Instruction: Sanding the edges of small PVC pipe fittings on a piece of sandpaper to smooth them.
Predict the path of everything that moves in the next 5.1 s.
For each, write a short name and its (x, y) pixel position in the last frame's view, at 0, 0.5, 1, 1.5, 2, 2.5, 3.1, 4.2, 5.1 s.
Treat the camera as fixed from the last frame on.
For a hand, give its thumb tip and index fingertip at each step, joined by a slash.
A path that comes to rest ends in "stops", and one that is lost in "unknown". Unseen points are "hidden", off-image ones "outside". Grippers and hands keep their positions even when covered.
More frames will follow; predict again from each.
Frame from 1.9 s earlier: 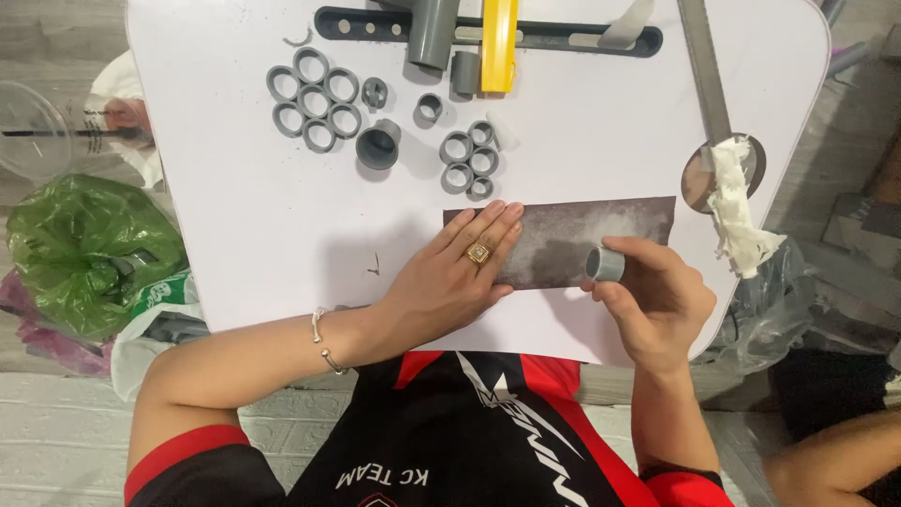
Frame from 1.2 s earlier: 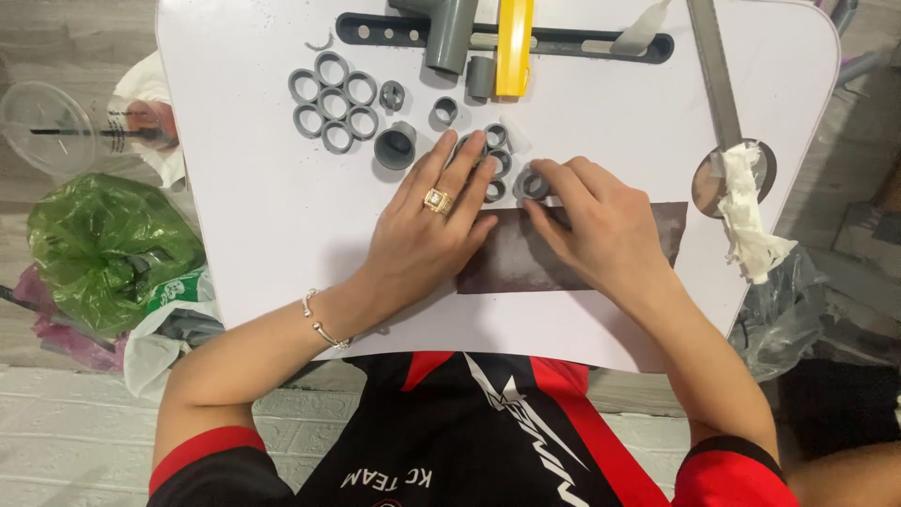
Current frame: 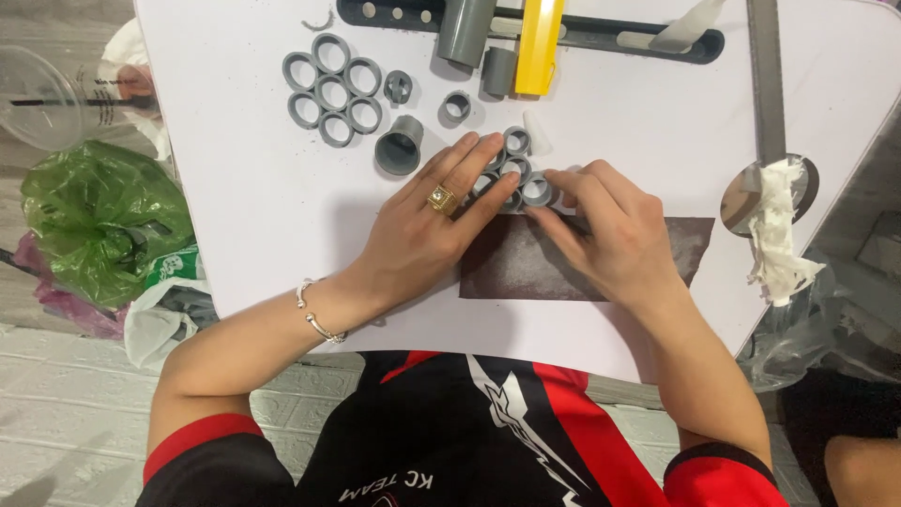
short gray PVC ring: (536, 190) (538, 190) (539, 191) (540, 190) (543, 191) (536, 209) (516, 211) (522, 209) (524, 211)
cluster of five gray PVC rings: (507, 169) (508, 170) (509, 171) (507, 168) (505, 176) (473, 196) (482, 201) (484, 206) (492, 193)
left hand: (487, 193)/(516, 171) (484, 192)/(521, 172) (476, 192)/(513, 174) (492, 188)/(504, 151) (505, 203)/(499, 149) (517, 235)/(429, 199) (481, 202)/(427, 224) (459, 193)/(434, 208) (494, 235)/(463, 213)
right hand: (539, 206)/(549, 178) (542, 208)/(543, 174) (545, 204)/(545, 174) (543, 207)/(545, 167) (533, 212)/(545, 167) (543, 231)/(541, 196) (526, 225)/(524, 199) (529, 230)/(522, 192) (525, 226)/(529, 196)

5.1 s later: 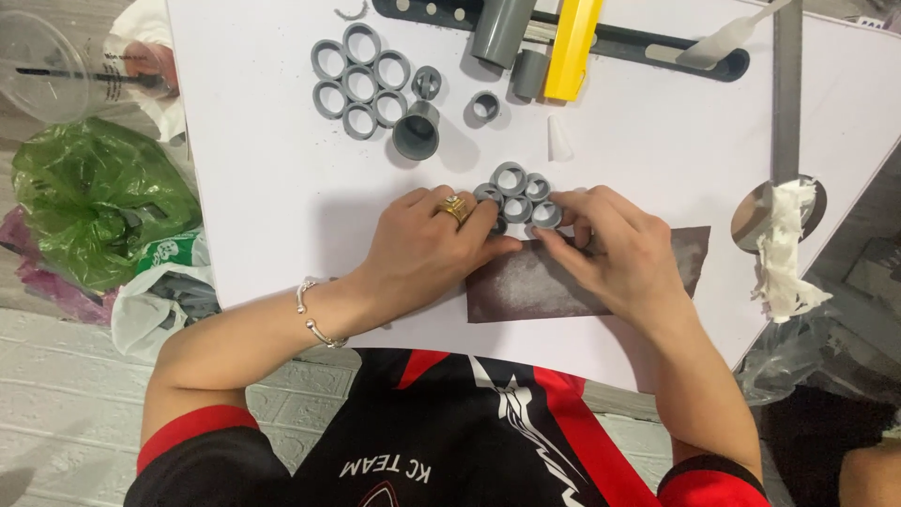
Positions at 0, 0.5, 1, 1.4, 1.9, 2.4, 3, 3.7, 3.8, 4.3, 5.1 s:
short gray PVC ring: (545, 214) (547, 210) (555, 198) (546, 207) (544, 209) (541, 284) (555, 218) (561, 208) (561, 205) (561, 207) (580, 199)
cluster of five gray PVC rings: (511, 194) (511, 194) (520, 204) (514, 208) (512, 208) (509, 302) (533, 231) (538, 208) (538, 207) (537, 208) (547, 188)
left hand: (515, 235)/(485, 212) (512, 231)/(491, 213) (527, 239)/(520, 180) (515, 229)/(526, 184) (521, 239)/(525, 178) (519, 317)/(537, 275) (531, 263)/(553, 237) (532, 242)/(554, 214) (531, 242)/(555, 215) (531, 242)/(554, 213) (546, 225)/(569, 194)
right hand: (544, 228)/(551, 199) (543, 224)/(552, 196) (556, 214)/(557, 181) (547, 222)/(557, 195) (545, 224)/(548, 191) (535, 299)/(547, 279) (541, 236)/(564, 220) (563, 224)/(558, 181) (561, 222)/(554, 186) (561, 224)/(555, 192) (584, 215)/(580, 176)

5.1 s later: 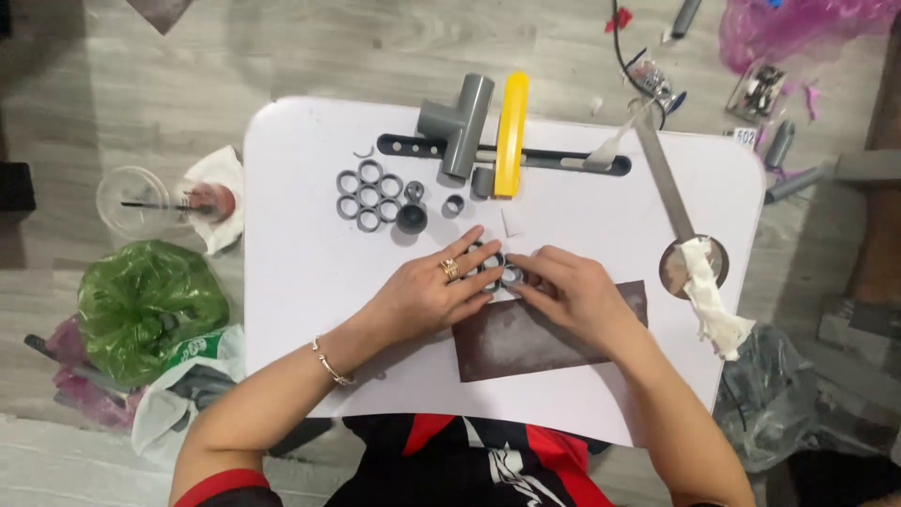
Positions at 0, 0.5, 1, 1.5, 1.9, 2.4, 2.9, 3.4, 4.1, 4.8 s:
cluster of five gray PVC rings: (487, 268) (485, 269) (481, 278) (476, 283) stops
left hand: (492, 294)/(502, 270) (492, 287)/(504, 251) (486, 295)/(499, 251) (486, 298)/(499, 256) stops

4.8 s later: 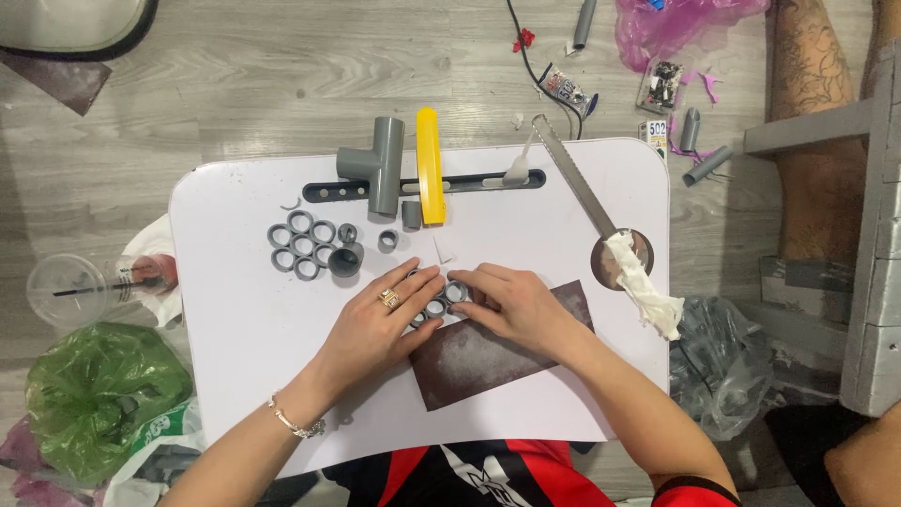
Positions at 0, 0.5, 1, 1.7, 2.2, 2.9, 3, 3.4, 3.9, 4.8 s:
short gray PVC ring: (455, 293) (453, 295) (456, 296) (457, 294) (456, 295) (456, 295) (456, 296) (478, 282) (498, 333) (494, 345)
dark brown sandpaper sheet: (503, 345) (503, 345) (503, 345) (503, 345) (503, 345) (503, 345) (503, 345) (503, 345) (500, 320) (504, 323)
left hand: (438, 319)/(445, 278) (439, 319)/(447, 286) (440, 320)/(446, 297) (439, 319)/(447, 296) (441, 319)/(445, 297) (444, 320)/(453, 297) (445, 320)/(452, 297) (448, 321)/(454, 288) (467, 361)/(472, 341) (445, 374)/(456, 342)
right hand: (457, 304)/(450, 277) (457, 305)/(448, 279) (458, 307)/(449, 280) (459, 307)/(449, 281) (459, 307)/(450, 282) (462, 305)/(448, 276) (461, 307)/(448, 269) (479, 296)/(473, 265) (501, 345)/(490, 318) (491, 353)/(492, 331)

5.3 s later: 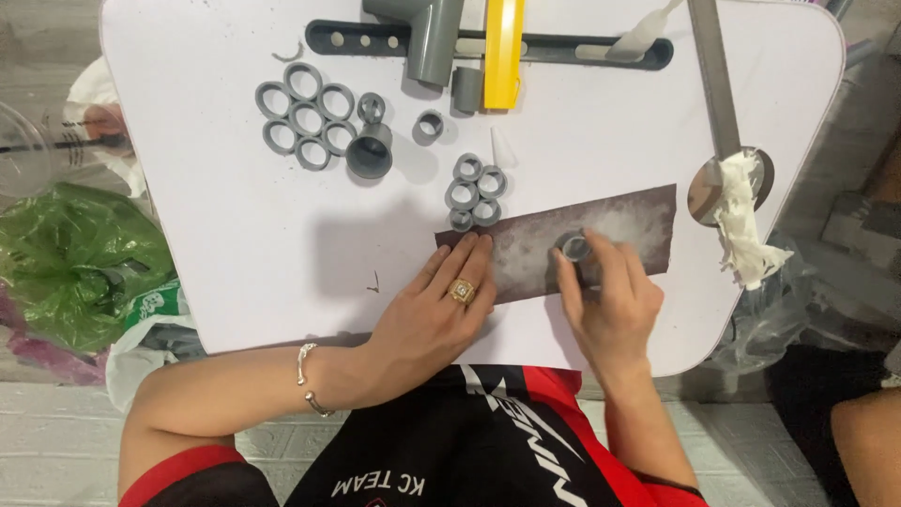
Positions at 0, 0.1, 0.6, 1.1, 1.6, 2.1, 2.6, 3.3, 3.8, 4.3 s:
short gray PVC ring: (574, 248) (524, 270) (587, 232) (573, 223) (530, 238) (604, 212) (540, 237) (522, 242) (582, 226) (573, 228)
cluster of five gray PVC rings: (474, 193) (474, 193) (472, 187) (460, 181) stops
left hand: (488, 298)/(488, 268) (490, 299)/(489, 269) (477, 294)/(483, 267) (484, 299)/(485, 271) (474, 291)/(491, 265) (467, 289)/(487, 269) (495, 308)/(490, 270) (498, 309)/(486, 270) (473, 290)/(485, 274) (471, 290)/(487, 273)
right hand: (561, 251)/(583, 233) (513, 277)/(529, 259) (569, 229)/(592, 220) (556, 223)/(578, 212) (517, 239)/(539, 227) (585, 211)/(610, 209) (526, 236)/(546, 230) (509, 247)/(533, 236) (564, 222)/(586, 227) (557, 226)/(582, 225)

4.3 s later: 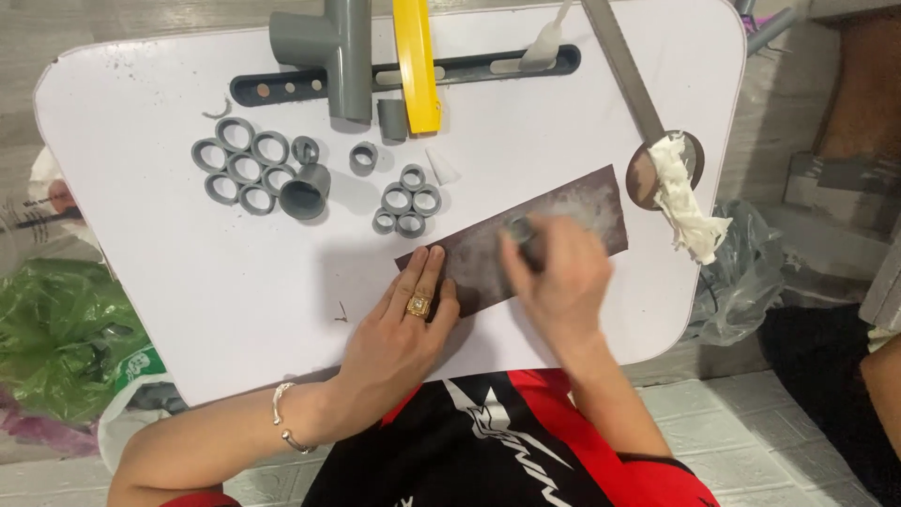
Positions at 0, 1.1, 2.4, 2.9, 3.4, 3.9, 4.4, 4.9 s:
short gray PVC ring: (521, 230) (494, 244) (475, 249) (546, 212) (469, 251) (530, 220) (478, 249) (529, 225)
left hand: (434, 304)/(447, 286) (447, 312)/(449, 283) (458, 316)/(446, 284) (438, 307)/(444, 287) (442, 310)/(448, 277) (439, 318)/(444, 287) stops
right hand: (506, 230)/(529, 226) (478, 251)/(505, 244) (463, 251)/(486, 247) (529, 212)/(557, 227) (454, 253)/(478, 248) (510, 224)/(539, 222) (459, 255)/(488, 249) (505, 228)/(538, 225)

